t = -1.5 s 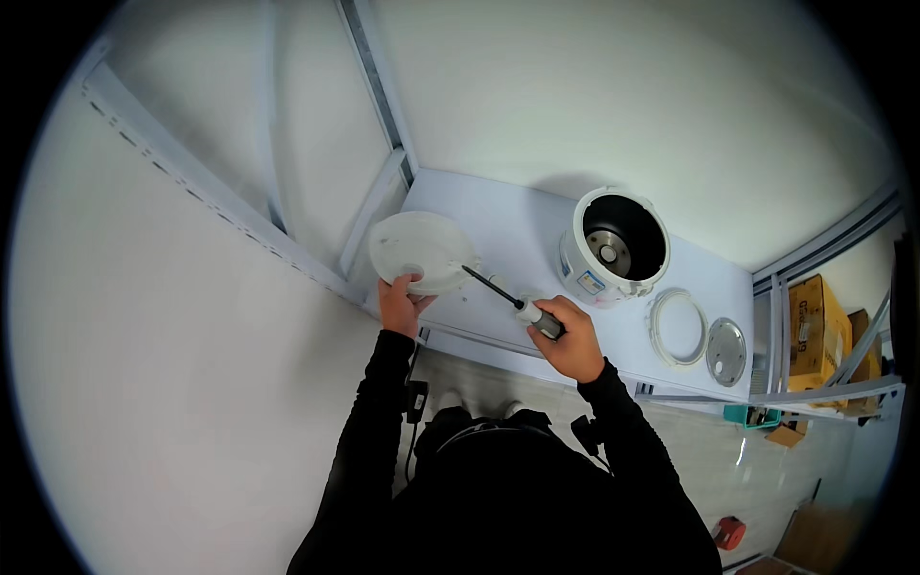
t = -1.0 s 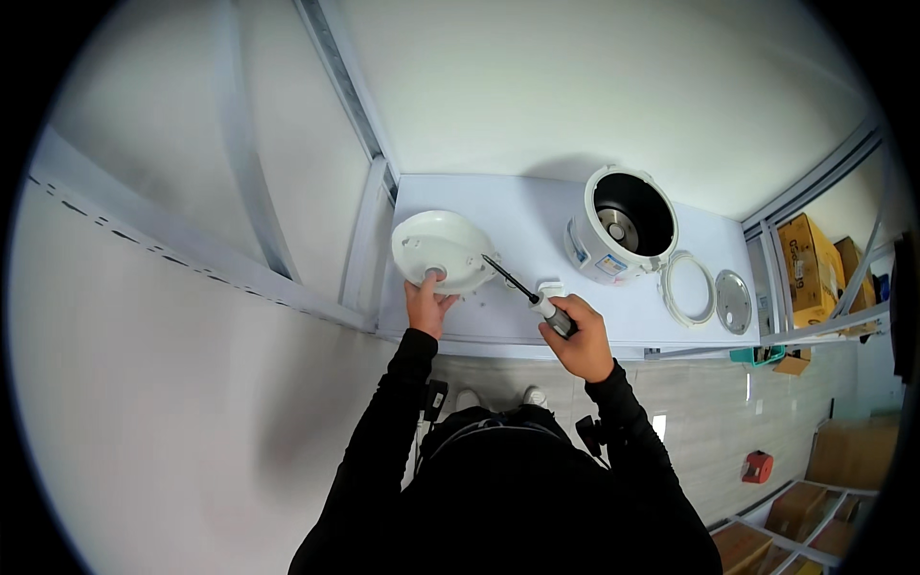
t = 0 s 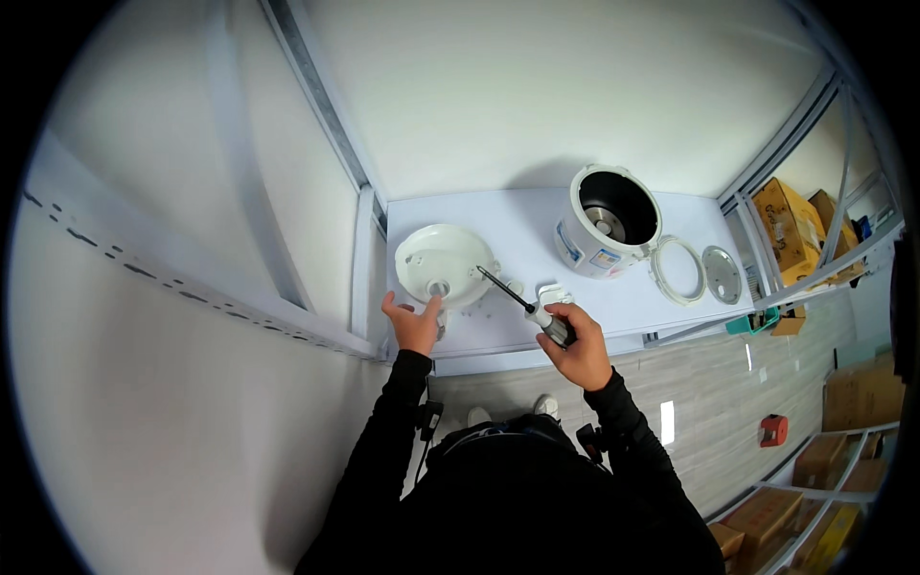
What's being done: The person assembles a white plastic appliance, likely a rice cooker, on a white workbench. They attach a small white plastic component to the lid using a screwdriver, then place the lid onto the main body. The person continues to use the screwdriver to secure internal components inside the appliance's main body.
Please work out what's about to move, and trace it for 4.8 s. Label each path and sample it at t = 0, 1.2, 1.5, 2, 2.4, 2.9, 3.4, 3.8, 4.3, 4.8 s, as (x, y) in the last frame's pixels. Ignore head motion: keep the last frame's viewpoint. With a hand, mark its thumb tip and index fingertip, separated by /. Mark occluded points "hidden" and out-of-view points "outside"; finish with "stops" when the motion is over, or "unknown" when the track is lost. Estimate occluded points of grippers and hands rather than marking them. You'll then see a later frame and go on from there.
gray-handled screwdriver: (533, 310) (650, 218) (645, 217) (643, 219) (650, 211) (684, 234) (678, 272) (650, 301) (580, 331) (580, 339)
small white cylindrical steam valve: (515, 287) (515, 287) (515, 287) (515, 287) (515, 287) (529, 286) (546, 285) (565, 283) (549, 333) (547, 339)
left hand: (437, 299)/(389, 295) (620, 254)/(611, 223) (613, 258)/(611, 243) (617, 267)/(619, 261) (559, 266)/(554, 252) (515, 293)/(500, 272) (514, 296)/(508, 279) (570, 303)/(562, 262) (556, 360)/(549, 310) (549, 363)/(546, 319)
right hand: (542, 338)/(548, 311) (653, 223)/(656, 204) (641, 221)/(643, 205) (642, 220)/(643, 203) (656, 215)/(661, 196) (715, 241)/(713, 217) (706, 277)/(714, 253) (622, 304)/(636, 283) (554, 341)/(555, 318) (553, 350)/(553, 325)

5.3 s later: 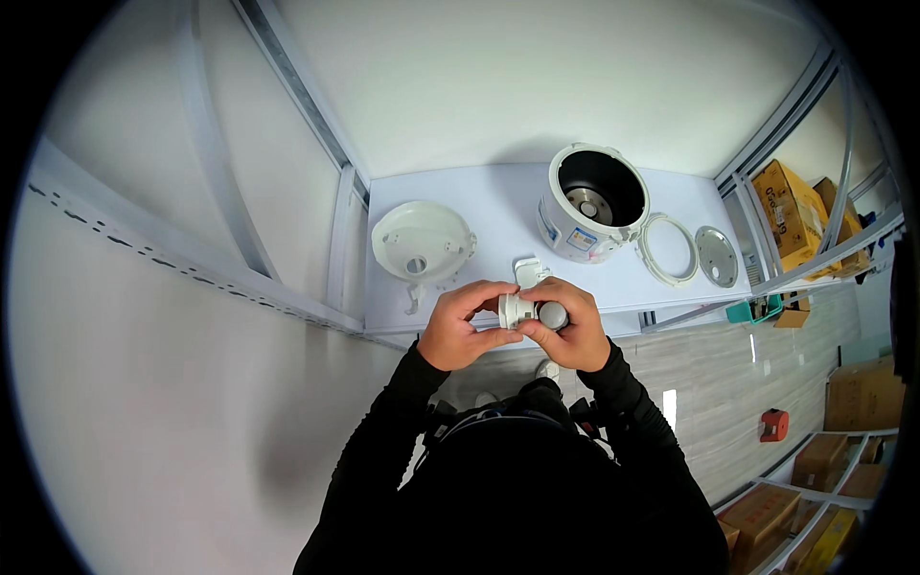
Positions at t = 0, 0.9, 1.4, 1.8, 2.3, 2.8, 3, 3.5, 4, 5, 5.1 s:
gray-handled screwdriver: (552, 315) (560, 320) (557, 329) (559, 331) (538, 331) (541, 330) stops
small white cylindrical steam valve: (515, 310) (520, 316) (519, 327) (515, 330) (500, 333) (502, 332) (503, 331) (497, 334) (503, 337) (504, 334) (503, 330)
left hand: (516, 339)/(514, 288) (522, 339)/(522, 291) (522, 351)/(523, 302) (515, 354)/(513, 308) (506, 355)/(498, 310) (506, 353)/(504, 308) (507, 353)/(503, 308) (502, 354)/(498, 311) (506, 356)/(505, 316) (507, 352)/(508, 313) (510, 349)/(505, 308)
right hand: (519, 330)/(523, 298) (527, 337)/(535, 303) (524, 349)/(529, 315) (526, 345)/(533, 316) (509, 348)/(511, 317) (509, 349)/(513, 317) (510, 351)/(515, 315) (505, 350)/(509, 318) (508, 355)/(511, 324) (509, 330)/(513, 325) (510, 325)/(512, 322)

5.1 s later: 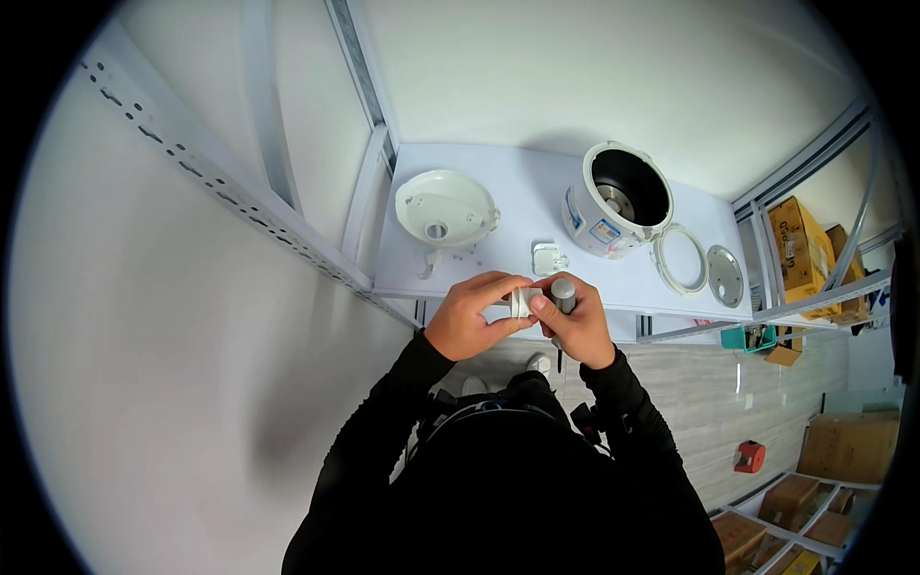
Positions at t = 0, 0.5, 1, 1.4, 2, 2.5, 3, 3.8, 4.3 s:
gray-handled screwdriver: (563, 306) (557, 302) (568, 296) (561, 283) (585, 261) (593, 263) (584, 266) (516, 308) (528, 302)
white round cooker lid: (444, 208) (444, 208) (444, 208) (444, 208) (445, 215) (456, 177) (521, 253) (455, 263) (435, 274)
small white cylindrical steam valve: (525, 302) (520, 309) (532, 292) (531, 279) (558, 250) (567, 249) (543, 258) (492, 278) (489, 287)
left hand: (527, 323)/(530, 280) (526, 330)/(525, 293) (521, 320)/(516, 271) (485, 270)/(479, 250) (431, 241)/(420, 243) (435, 228)/(435, 214) (497, 233)/(512, 235) (480, 280)/(485, 262) (466, 279)/(478, 268)
right hand: (532, 299)/(532, 297) (529, 304)/(530, 299) (534, 298)/(542, 283) (530, 289)/(539, 270) (558, 259)/(563, 245) (558, 262)/(574, 241) (546, 271)/(565, 235) (502, 310)/(495, 268) (493, 307)/(493, 270)

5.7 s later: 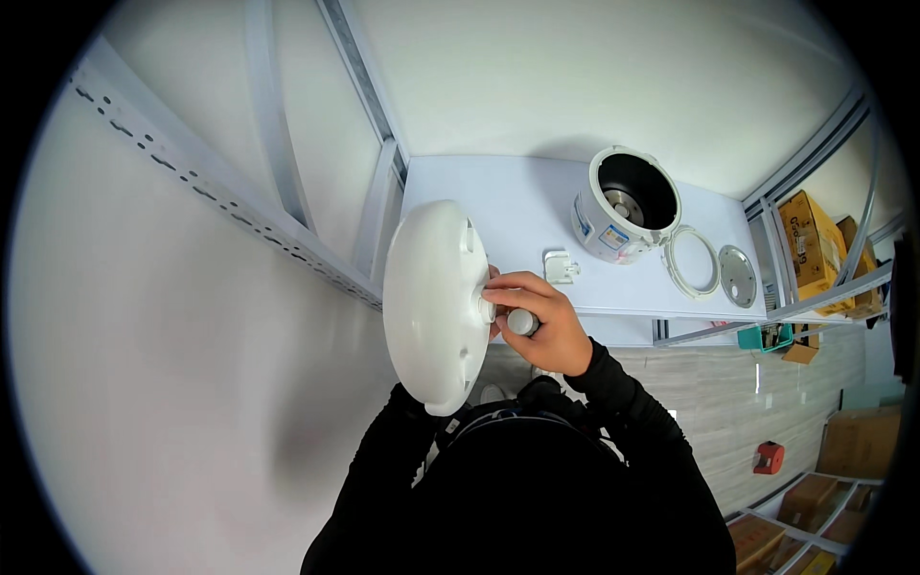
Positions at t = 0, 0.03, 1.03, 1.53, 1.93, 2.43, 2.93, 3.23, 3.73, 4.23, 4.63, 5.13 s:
gray-handled screwdriver: (523, 322) (523, 322) (596, 304) (611, 296) (613, 294) (581, 287) (518, 285) (516, 296) (519, 294) (520, 291) (534, 298) (561, 308)
white round cooker lid: (436, 306) (436, 305) (517, 251) (529, 250) (531, 249) (505, 238) (523, 222) (515, 247) (525, 248) (523, 248) (493, 244) (499, 224)
small white cylindrical steam valve: (486, 305) (486, 305) (482, 278) (493, 282) (496, 281) (485, 270) (500, 264) hidden hidden hidden hidden (495, 268)
left hand: (454, 291)/(479, 267) (453, 291)/(477, 267) (460, 260)/(469, 247) (476, 265)/(485, 248) (479, 264)/(485, 244) (468, 256)/(476, 246) (492, 273)/(484, 244) (498, 310)/(486, 249) (494, 307)/(488, 254) (496, 304)/(488, 251) (489, 301)/(474, 248) (511, 299)/(525, 259)
right hand: (503, 323)/(486, 295) (503, 323)/(486, 295) (577, 279)/(583, 262) (597, 272)/(603, 261) (599, 270)/(605, 258) (550, 284)/(572, 251) (498, 286)/(511, 253) (491, 300)/(504, 271) (489, 296)/(513, 277) (491, 295)/(512, 274) (500, 303)/(513, 263) (529, 292)/(541, 266)

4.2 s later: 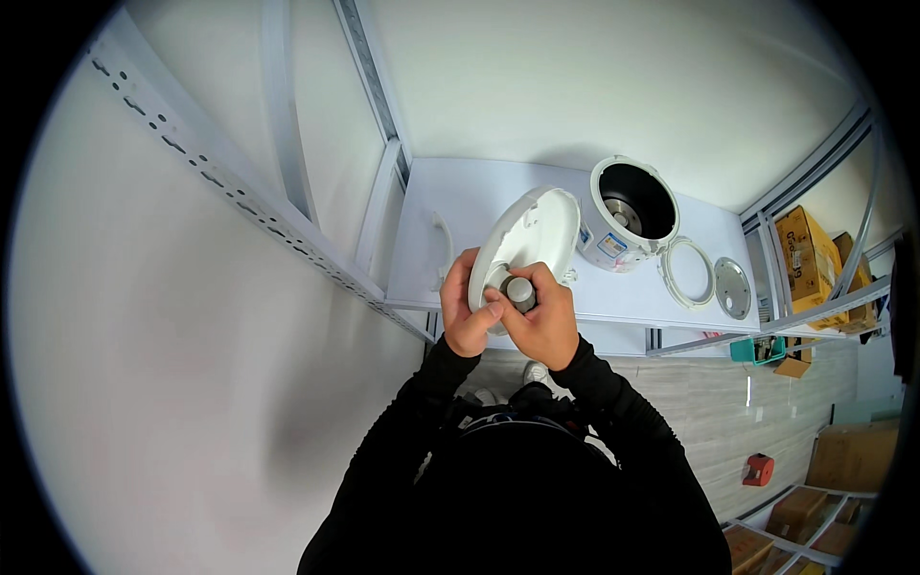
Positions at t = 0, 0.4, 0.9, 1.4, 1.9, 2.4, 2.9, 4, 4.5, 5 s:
gray-handled screwdriver: (520, 293) (534, 300) (559, 312) (568, 313) (576, 304) (561, 294) (547, 293) (556, 267) (570, 258) (570, 254)
white round cooker lid: (525, 252) (496, 246) (503, 227) (513, 220) (532, 213) (515, 218) (486, 228) (485, 210) stops
small white cylindrical steam valve: hidden hidden (496, 269) (505, 271) (451, 259) (454, 284) (444, 298) (471, 242) stops
left hand: (496, 305)/(490, 253) (489, 302)/(477, 249) (511, 301)/(527, 262) (513, 293)/(502, 243) (412, 262)/(445, 229) (410, 261)/(462, 274) (408, 267)/(457, 279) (449, 227)/(473, 230) (457, 222)/(471, 231) (449, 223)/(469, 233)
right hand: (491, 296)/(513, 277) (500, 304)/(515, 266) (529, 294)/(541, 270) (540, 296)/(552, 269) (550, 285)/(562, 260) (529, 293)/(538, 275) (514, 292)/(500, 275) (546, 264)/(540, 249) (557, 253)/(555, 240) (558, 251)/(558, 237)

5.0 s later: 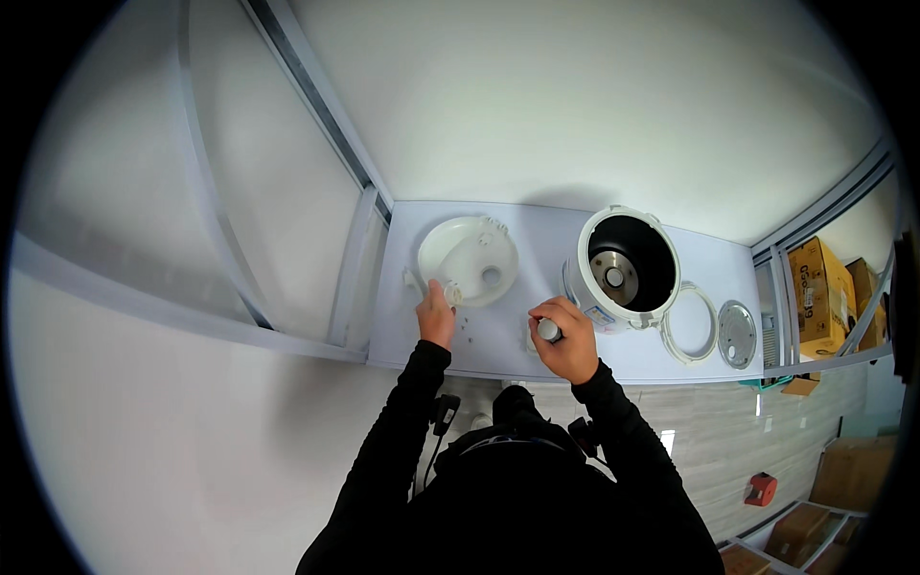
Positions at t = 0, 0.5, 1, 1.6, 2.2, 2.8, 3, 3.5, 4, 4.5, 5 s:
gray-handled screwdriver: (549, 331) (557, 334) (562, 334) (578, 347) (621, 412) (671, 388) (646, 376) (594, 345) (577, 354) (637, 374) (732, 397)
white round cooker lid: (467, 260) (474, 255) (473, 255) (473, 255) (473, 255) (473, 255) (473, 255) (471, 249) (482, 249) (588, 307) (710, 376)
small white cylindrical steam valve: (451, 295) (461, 302) (498, 320) (496, 319) (496, 319) (496, 319) (496, 319) (496, 319) (496, 319) hidden hidden
left hand: (429, 279)/(452, 285) (472, 297)/(464, 297) (502, 335)/(501, 309) (503, 348)/(502, 329) (532, 375)/(537, 356) (526, 326)/(520, 312) (507, 320)/(496, 306) (454, 283)/(424, 263) (446, 267)/(438, 250) (501, 308)/(524, 298) (677, 407)/(697, 420)
right hand: (537, 325)/(535, 313) (541, 329)/(544, 318) (546, 328)/(550, 317) (566, 341)/(573, 318) (604, 404)/(610, 395) (653, 382)/(658, 373) (627, 376)/(631, 366) (575, 346)/(578, 330) (555, 351)/(563, 333) (615, 366)/(660, 301) (720, 381)/(748, 328)

